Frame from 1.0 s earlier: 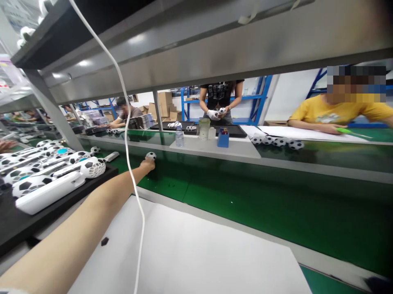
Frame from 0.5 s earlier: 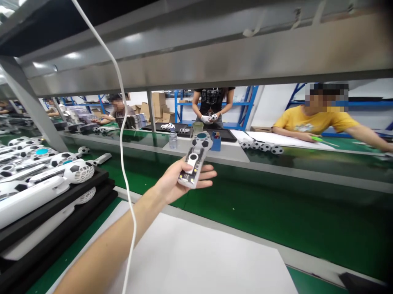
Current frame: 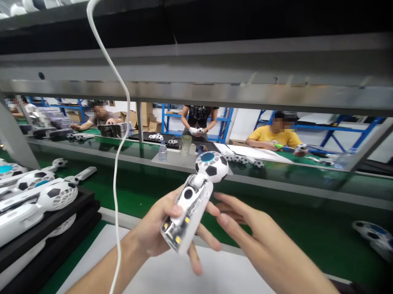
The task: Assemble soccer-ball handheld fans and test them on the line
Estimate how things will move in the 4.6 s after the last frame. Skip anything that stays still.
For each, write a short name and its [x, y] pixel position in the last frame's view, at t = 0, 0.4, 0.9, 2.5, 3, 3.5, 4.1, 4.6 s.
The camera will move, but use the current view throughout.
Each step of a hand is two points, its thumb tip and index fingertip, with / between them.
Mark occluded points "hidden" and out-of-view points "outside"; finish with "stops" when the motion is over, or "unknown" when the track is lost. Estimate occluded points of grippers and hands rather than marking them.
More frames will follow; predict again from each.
soccer-ball handheld fan: [193, 200] [213, 215] [214, 220] [210, 211] [236, 208] [259, 206] [208, 208] [223, 212]
soccer-ball handheld fan: [82, 175] [82, 175] [82, 175] [82, 175] [82, 175] [116, 180] [129, 181] [114, 217]
left hand: [185, 209]/[208, 202] [219, 244]/[213, 195] [225, 250]/[216, 200] [216, 239]/[215, 210] [153, 181]/[157, 176] [124, 184]/[120, 179] [140, 178]/[137, 174] [163, 178]/[167, 185]
right hand: [221, 217]/[214, 196] [217, 197]/[208, 183] [216, 192]/[206, 191] [196, 207]/[193, 190] unknown

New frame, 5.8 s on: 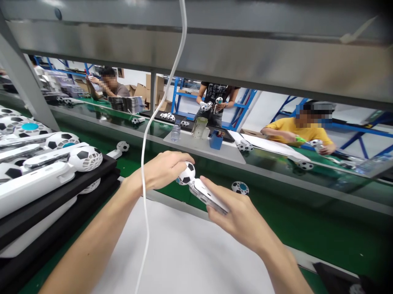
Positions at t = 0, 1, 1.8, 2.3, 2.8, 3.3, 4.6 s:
soccer-ball handheld fan: [201, 189] [219, 193] [217, 195] [221, 194] [219, 189] [224, 189] [233, 195]
left hand: [184, 162]/[196, 167] [184, 170]/[202, 168] [191, 175]/[202, 169] [191, 172]/[203, 168] [193, 177]/[207, 168] [197, 176]/[210, 164] [214, 184]/[208, 170]
right hand: [212, 206]/[199, 178] [233, 211]/[212, 182] [234, 211]/[211, 183] [238, 212]/[215, 184] [239, 203]/[221, 183] [238, 202]/[222, 181] [235, 214]/[216, 185]

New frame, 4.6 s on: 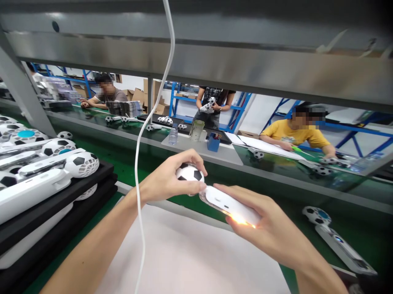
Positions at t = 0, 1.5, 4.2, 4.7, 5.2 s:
soccer-ball handheld fan: [217, 197] hidden [229, 188] [245, 196] [258, 198]
soccer-ball handheld fan: hidden [192, 148] [198, 162] [179, 159] [165, 156]
left hand: [209, 187]/[203, 173] [193, 157]/[193, 149] [208, 166]/[209, 155] unknown
right hand: [230, 215]/[211, 188] [231, 194]/[226, 171] [222, 190]/[225, 189] [241, 187]/[242, 187] [244, 186]/[238, 184]

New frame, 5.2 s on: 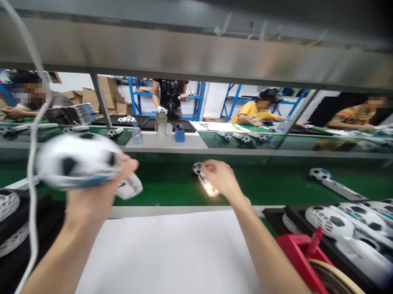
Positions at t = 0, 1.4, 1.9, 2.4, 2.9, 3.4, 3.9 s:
soccer-ball handheld fan: [206, 180] hidden [198, 167] stops
soccer-ball handheld fan: [95, 167] [136, 181] stops
soccer-ball handheld fan: [51, 180] [51, 180] [51, 180] [58, 180] [66, 178] [90, 164] [94, 151]
left hand: [132, 160]/[121, 162] [111, 173]/[105, 169] [96, 179]/[82, 169] [91, 179]/[79, 173] [98, 171]/[93, 168] [129, 160]/[136, 157] [145, 165]/[143, 146]

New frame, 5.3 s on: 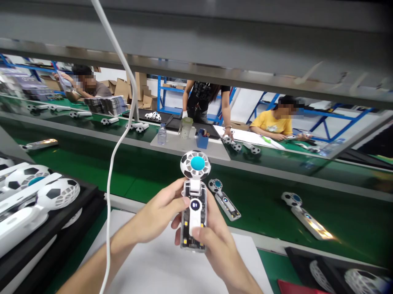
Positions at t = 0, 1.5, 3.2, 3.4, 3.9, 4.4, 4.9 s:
soccer-ball handheld fan: [195, 200] [204, 205] [222, 200] [204, 197] [206, 192] [218, 200] [218, 200]
left hand: [194, 197]/[202, 190] [199, 198]/[201, 195] [172, 174]/[175, 183] [175, 177]/[177, 187] [177, 178]/[178, 185] [176, 205]/[167, 220] [176, 211]/[168, 225]
right hand: [192, 222]/[194, 183] [201, 204]/[201, 189] [206, 189]/[211, 183] [194, 186]/[199, 183] [195, 194]/[200, 185] [180, 213]/[181, 217] [181, 218]/[180, 219]

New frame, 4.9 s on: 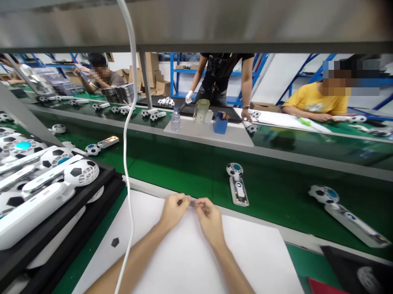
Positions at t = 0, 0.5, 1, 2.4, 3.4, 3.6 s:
left hand: [190, 196]/[183, 209] [189, 197]/[182, 209] [189, 197]/[181, 209] [189, 197]/[182, 209] [190, 197]/[183, 210] [176, 182]/[172, 196]

